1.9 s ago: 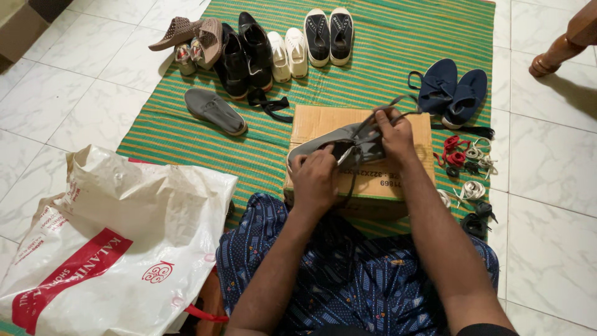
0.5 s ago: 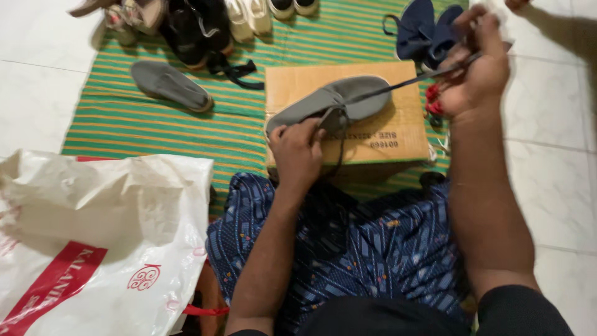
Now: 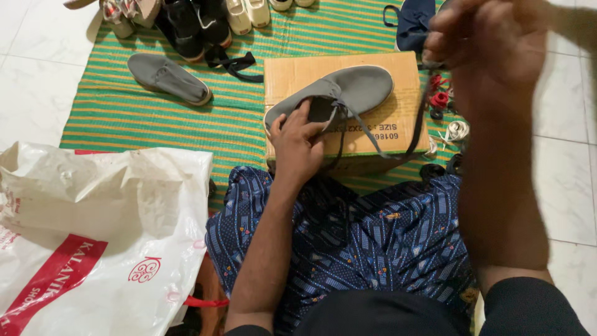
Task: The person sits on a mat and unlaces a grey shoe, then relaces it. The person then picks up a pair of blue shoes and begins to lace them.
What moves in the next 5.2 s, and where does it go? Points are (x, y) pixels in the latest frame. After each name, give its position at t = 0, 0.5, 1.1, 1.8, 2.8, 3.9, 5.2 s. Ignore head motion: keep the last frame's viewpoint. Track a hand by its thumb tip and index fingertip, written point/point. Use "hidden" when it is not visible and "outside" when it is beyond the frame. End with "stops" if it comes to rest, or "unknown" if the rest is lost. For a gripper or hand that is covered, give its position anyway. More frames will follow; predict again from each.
grey canvas shoe: (331, 100) (329, 97) (346, 84) (329, 99) (335, 86) (322, 98) (339, 105)
grey shoelace: (392, 153) (341, 113) (155, 256) (296, 143) (273, 155) (300, 123) (338, 96)
left hand: (321, 138)/(325, 124) (325, 145)/(333, 133) (328, 147)/(333, 133) (329, 145)/(333, 135) (328, 148)/(334, 138) (327, 135)/(324, 113) (331, 102)/(340, 81)
right hand: (492, 10)/(468, 18) (356, 124)/(348, 111) (261, 163)/(217, 158) (337, 110)/(345, 108) (225, 194)/(154, 146) (338, 106)/(330, 93) (338, 93)/(334, 89)

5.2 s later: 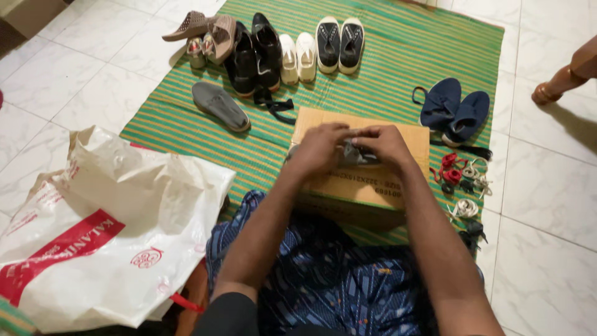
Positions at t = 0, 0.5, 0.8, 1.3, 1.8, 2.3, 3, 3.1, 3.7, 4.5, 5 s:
grey canvas shoe: (352, 152) (341, 148) (345, 151) (345, 152) (346, 154) (347, 155) (348, 157) (347, 156) (350, 157) (366, 151) (362, 151)
grey shoelace: (353, 145) (350, 137) (352, 142) (353, 144) (351, 144) (357, 145) (366, 142) (365, 142) (362, 142) (395, 132) (396, 140)
left hand: (343, 147)/(355, 131) (325, 149)/(337, 137) (329, 145)/(345, 139) (330, 144)/(344, 138) (339, 151)/(347, 143) (345, 148)/(349, 140) (345, 147)/(347, 141) (347, 148)/(347, 144) (345, 147)/(349, 145) (353, 144)/(355, 143) (351, 148)/(354, 146)
right hand: (355, 142)/(353, 138) (358, 140)/(355, 136) (358, 141)/(356, 136) (359, 147)/(352, 139) (355, 146)/(354, 142) (360, 139)/(358, 137) (363, 140)/(363, 140) (360, 141)/(360, 142) (358, 142)/(354, 144) (388, 117)/(385, 120) (392, 119)/(386, 124)

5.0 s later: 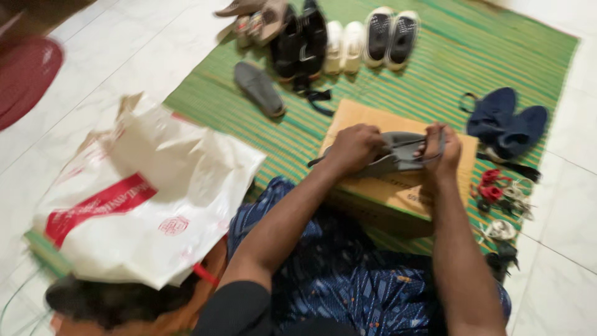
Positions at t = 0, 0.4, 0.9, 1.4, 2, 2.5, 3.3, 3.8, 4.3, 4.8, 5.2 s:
grey canvas shoe: (392, 155) (385, 160) (382, 160) (382, 161) (382, 159) (380, 162) (382, 159) (382, 160) (380, 158) (378, 154) (377, 152)
grey shoelace: (429, 149) (417, 164) (414, 160) (410, 160) (418, 157) (413, 156) (427, 154) (431, 155) (469, 161) (453, 161) (396, 182)
left hand: (381, 150)/(385, 149) (375, 151)/(381, 150) (373, 151)/(380, 148) (372, 151)/(380, 150) (374, 151)/(379, 148) (373, 151)/(379, 151) (372, 151)/(377, 150) (375, 153)/(375, 149) (377, 153)/(378, 144) (375, 186)/(372, 168) (376, 175)/(377, 164)
right hand: (428, 127)/(421, 131) (408, 140)/(409, 140) (405, 139)/(403, 138) (394, 146)/(394, 145) (400, 137)/(398, 138) (392, 144)/(396, 146) (397, 140)/(397, 141) (409, 137)/(406, 136) (436, 159)/(431, 156) (484, 130)/(508, 91) (410, 168)/(409, 133)

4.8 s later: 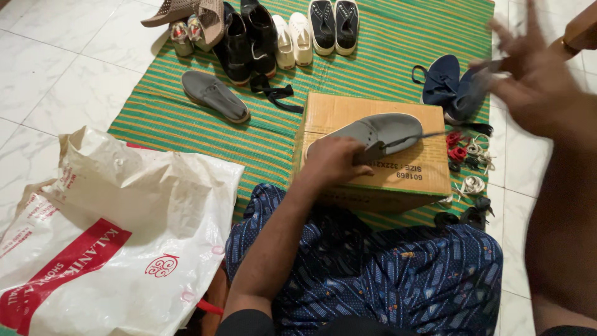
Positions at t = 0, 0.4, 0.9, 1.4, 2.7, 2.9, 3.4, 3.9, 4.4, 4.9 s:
grey shoelace: (443, 133) (389, 163) (389, 163) (384, 162) (390, 128) (393, 124) (379, 141) (377, 142) (368, 139) (376, 145)
left hand: (372, 172)/(363, 154) (369, 160)/(367, 149) (371, 158)/(364, 151) (364, 167)/(368, 151) (370, 156)/(369, 154) (369, 148)/(369, 150) (363, 145)/(361, 147) (368, 138)/(367, 138) (366, 139)/(365, 134) (371, 149)/(367, 141)
right hand: (468, 98)/(483, 56) (404, 147)/(395, 113) (404, 153)/(404, 123) (413, 154)/(416, 145) (379, 145)/(382, 138) (386, 150)/(388, 146) (387, 151)/(389, 145) (386, 150)/(389, 144) (385, 153)/(389, 146) (383, 155)/(387, 148)

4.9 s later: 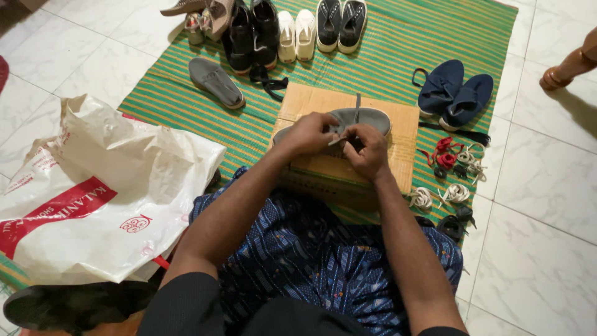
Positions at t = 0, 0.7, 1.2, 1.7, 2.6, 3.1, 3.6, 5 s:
grey shoelace: (341, 133) (331, 125) (341, 131) (333, 110) (332, 128) (333, 121) (326, 119) (306, 100)
left hand: (335, 136)/(334, 129) (319, 122)/(321, 117) (335, 131)/(333, 119) (339, 124)/(329, 96) (338, 137)/(344, 129) (327, 117)/(328, 113) (327, 122)/(330, 107) (330, 136)/(338, 128)

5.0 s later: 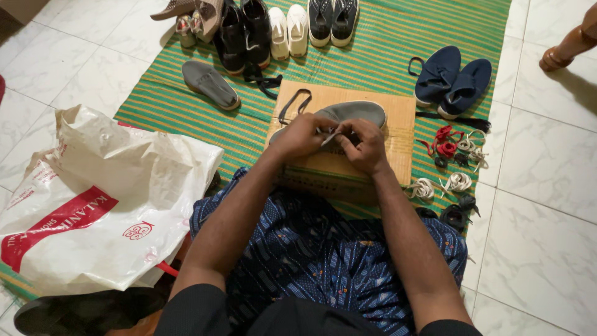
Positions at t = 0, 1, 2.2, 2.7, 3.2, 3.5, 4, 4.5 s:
grey canvas shoe: (330, 125) (330, 128) (317, 123) (310, 125) (275, 116) (206, 96) stops
grey shoelace: (298, 101) (301, 101) (288, 100) (292, 96) (388, 95) (339, 52) (387, 111) (287, 110)
left hand: (324, 136)/(332, 127) (330, 120)/(321, 118) (330, 124)/(329, 119) (318, 110)/(315, 101) (333, 158)/(335, 140) (247, 94)/(256, 84) (309, 112)/(302, 78) (290, 122)/(305, 129)
right hand: (338, 136)/(342, 132) (337, 139)/(341, 134) (339, 130)/(344, 129) (349, 97)/(342, 99) (425, 8)/(412, 30) (364, 66)/(374, 73) (352, 89)/(357, 88) (305, 125)/(299, 119)

